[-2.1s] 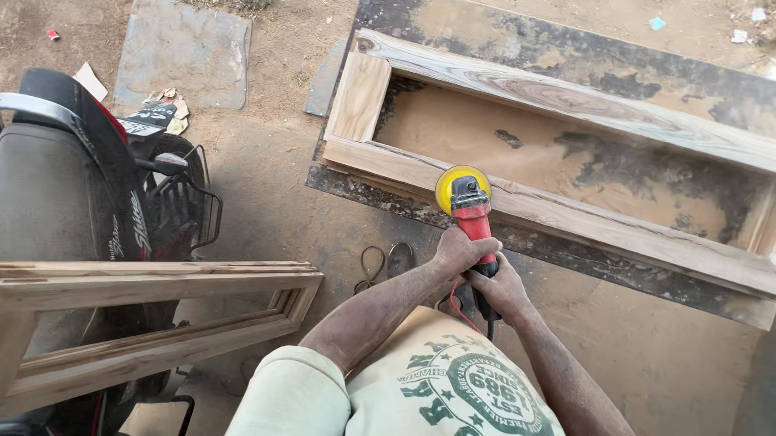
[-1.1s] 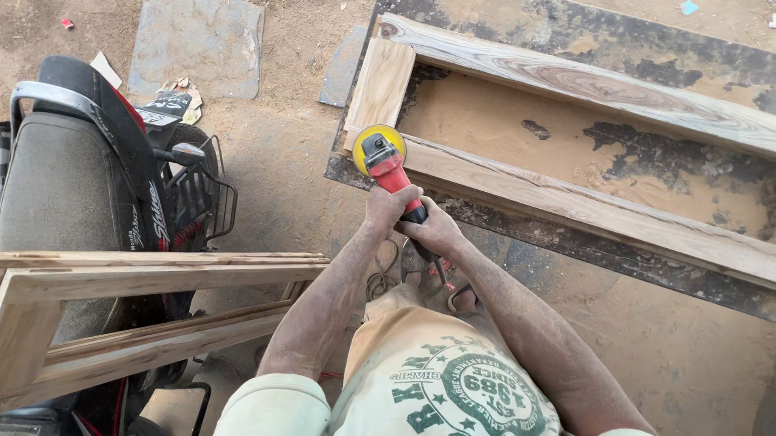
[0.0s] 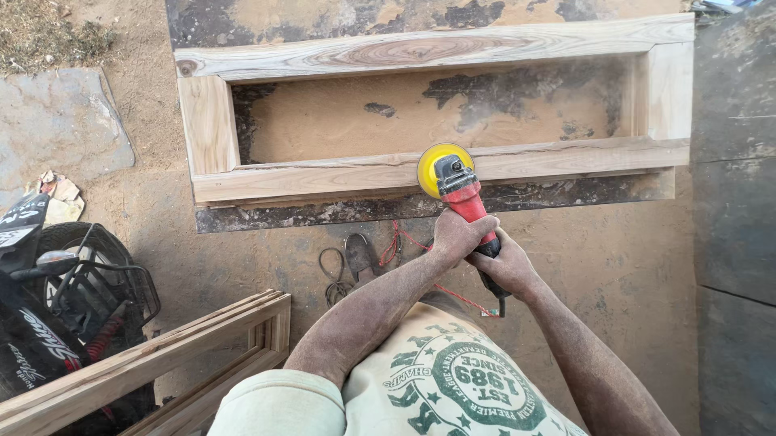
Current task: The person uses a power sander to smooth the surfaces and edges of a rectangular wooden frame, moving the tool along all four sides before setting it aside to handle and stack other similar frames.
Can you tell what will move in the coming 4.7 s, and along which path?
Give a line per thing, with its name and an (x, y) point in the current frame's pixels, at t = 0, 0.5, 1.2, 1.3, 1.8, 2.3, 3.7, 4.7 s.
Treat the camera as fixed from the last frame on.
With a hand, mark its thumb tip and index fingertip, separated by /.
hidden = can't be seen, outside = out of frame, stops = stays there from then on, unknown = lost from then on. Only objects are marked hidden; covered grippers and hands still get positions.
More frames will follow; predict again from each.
red power sander with yellow disc: (464, 202) (524, 204) (612, 231) (616, 222) (624, 126) (624, 167) (643, 133) (647, 225)
left hand: (494, 222)/(478, 222) (554, 227)/(531, 223) (629, 260)/(602, 246) (631, 252)/(596, 236) (647, 150)/(612, 149) (653, 193)/(619, 197) (663, 159)/(629, 165) (672, 254)/(639, 253)
right hand: (465, 255)/(477, 242) (522, 256)/(529, 244) (587, 274)/(589, 268) (591, 265)/(592, 261) (610, 169)/(609, 169) (614, 212)/(614, 211) (632, 169)/(624, 176) (633, 266)/(629, 270)

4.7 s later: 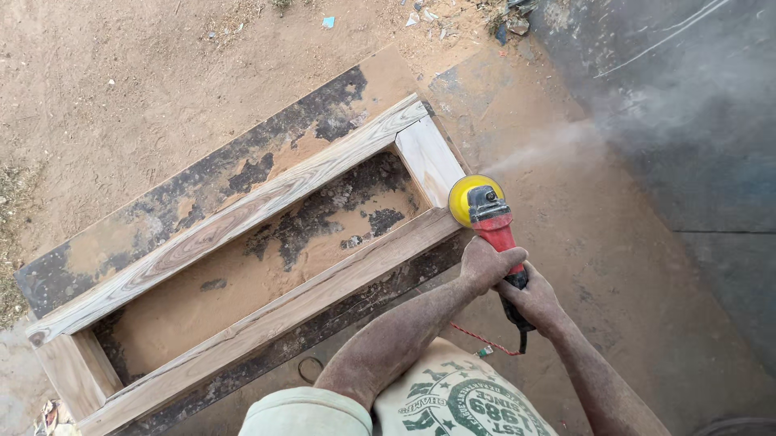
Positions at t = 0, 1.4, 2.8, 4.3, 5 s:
red power sander with yellow disc: (495, 231) (457, 197) (480, 237) (443, 196) (411, 159)
left hand: (520, 255)/(504, 258) (485, 213)/(469, 218) (500, 268)/(476, 249) (460, 225)/(437, 205) (429, 186)/(412, 168)
right hand: (492, 280)/(503, 276) (461, 244)/(472, 234) (458, 290)/(472, 271) (412, 245)/(435, 229) (387, 211)/(401, 191)

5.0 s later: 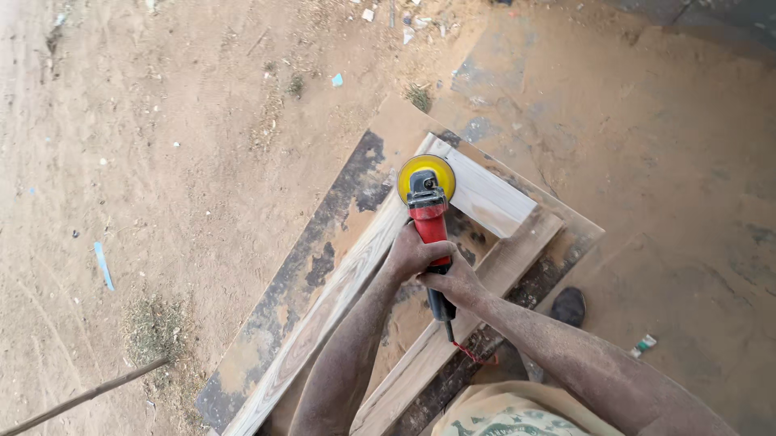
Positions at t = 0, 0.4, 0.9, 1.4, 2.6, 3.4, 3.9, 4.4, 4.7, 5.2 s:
red power sander with yellow disc: (429, 223) (439, 219) (481, 259) (447, 207) (524, 271) (526, 279) (477, 317) (462, 329) (538, 280) (482, 307)
left hand: (450, 247)/(433, 230) (460, 237)/(452, 231) (501, 281)/(488, 276) (473, 225)/(465, 232) (562, 293)/(541, 286) (565, 294)/(551, 298) (511, 323)/(502, 323) (495, 333)/(489, 332) (579, 298)/(562, 296) (518, 318)/(505, 316)
right hand: (421, 280)/(432, 253) (435, 271)/(447, 251) (479, 315)/(490, 295) (447, 261)/(455, 242) (541, 337)/(541, 303) (553, 349)/(541, 315) (516, 380)/(501, 339) (505, 384)/(498, 332) (566, 342)/(569, 312) (512, 369)/(506, 341)

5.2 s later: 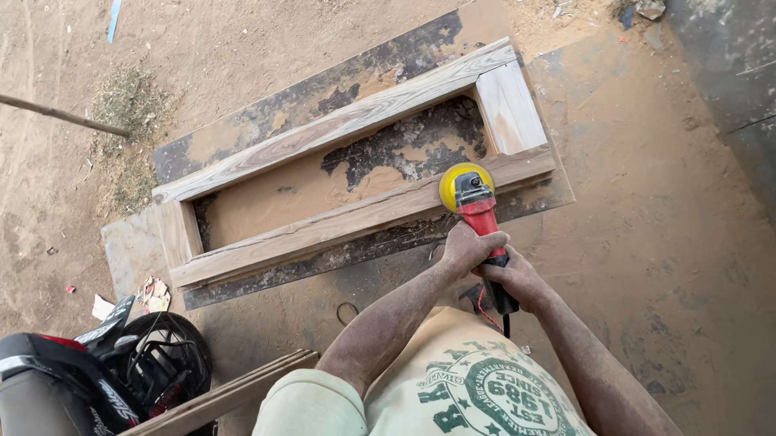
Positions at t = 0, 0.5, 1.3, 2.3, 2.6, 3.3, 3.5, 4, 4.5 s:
red power sander with yellow disc: (479, 218) (362, 235) (233, 244) (228, 259) (233, 260) (250, 170) (289, 168) (372, 136) (477, 125)
left hand: (504, 239)/(487, 239) (387, 243)/(382, 247) (249, 241)/(256, 247) (235, 254)/(242, 258) (236, 255)/(242, 257) (266, 173)/(274, 183) (306, 175)/(309, 186) (391, 150)/(386, 162) (495, 142)/(484, 150)
right hand: (475, 271)/(478, 256) (371, 282)/(377, 267) (242, 276)/(252, 254) (237, 287)/(252, 270) (246, 287)/(257, 267) (252, 206)/(267, 196) (285, 206)/(302, 197) (362, 178)/(383, 174) (462, 170)/(485, 165)

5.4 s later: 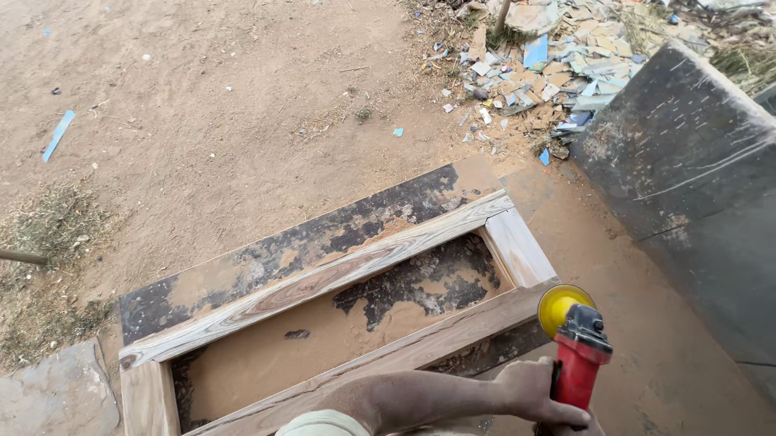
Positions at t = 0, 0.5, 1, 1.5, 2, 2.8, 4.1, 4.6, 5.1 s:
red power sander with yellow disc: (577, 366) (486, 321) (517, 374) outside (672, 372) (494, 276) (512, 237) (507, 242) (514, 235)
rectangular wooden frame: (364, 369) (364, 369) (367, 315) (350, 317) (281, 299) (247, 335) hidden hidden (207, 382)
left hand: (579, 416)/(544, 377) (429, 384)/(435, 359) (313, 351)/(316, 317) (269, 400)/(273, 371) (112, 413)/(103, 382) (133, 433)/(92, 433) unknown
right hand: (541, 406)/(554, 400) (467, 340)/(472, 332) (485, 381)/(482, 366) outside/(649, 431) (616, 391)/(617, 352) (507, 310)/(472, 291) (528, 265)/(490, 246) (526, 281)/(501, 274) (525, 279)/(540, 278)

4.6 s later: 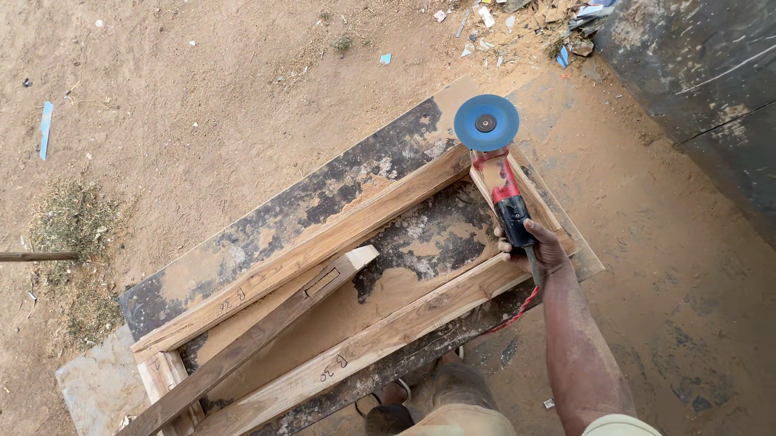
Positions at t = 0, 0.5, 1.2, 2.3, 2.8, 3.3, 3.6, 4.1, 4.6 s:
red power sander with yellow disc: (500, 182) (513, 171) (434, 190) hidden hidden hidden hidden hidden hidden
rectangular wooden frame: hidden (228, 359) (229, 358) outside outside outside outside outside outside
right hand: (528, 221)/(503, 217) (531, 218)/(550, 214) (357, 277)/(355, 245) outside outside outside outside outside outside

